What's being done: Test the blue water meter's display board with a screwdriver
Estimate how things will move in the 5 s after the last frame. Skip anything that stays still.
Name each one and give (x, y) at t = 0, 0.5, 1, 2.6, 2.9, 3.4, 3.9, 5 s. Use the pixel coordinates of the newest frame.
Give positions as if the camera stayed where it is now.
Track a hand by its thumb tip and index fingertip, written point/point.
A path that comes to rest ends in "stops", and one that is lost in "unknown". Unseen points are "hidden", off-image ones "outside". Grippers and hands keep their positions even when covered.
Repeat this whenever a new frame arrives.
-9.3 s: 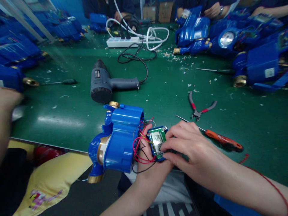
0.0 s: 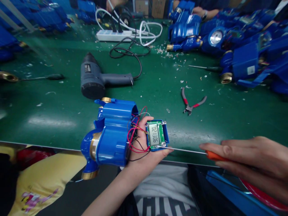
orange-handled screwdriver: hidden (203, 150) hidden (197, 149) (199, 148) (197, 146) (194, 142) (201, 125)

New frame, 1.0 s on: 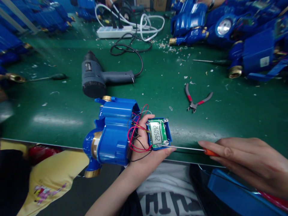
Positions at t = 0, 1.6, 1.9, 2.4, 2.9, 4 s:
orange-handled screwdriver: hidden (202, 148) (204, 147) (201, 146) (198, 141) (207, 124)

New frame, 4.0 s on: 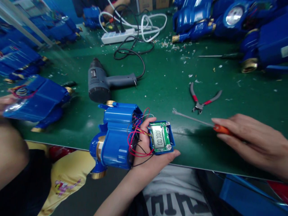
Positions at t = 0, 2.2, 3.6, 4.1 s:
orange-handled screwdriver: (214, 127) (182, 111) stops
right hand: (217, 133)/(207, 121) (170, 121)/(161, 130) (184, 103)/(181, 102) (184, 108)/(178, 106)

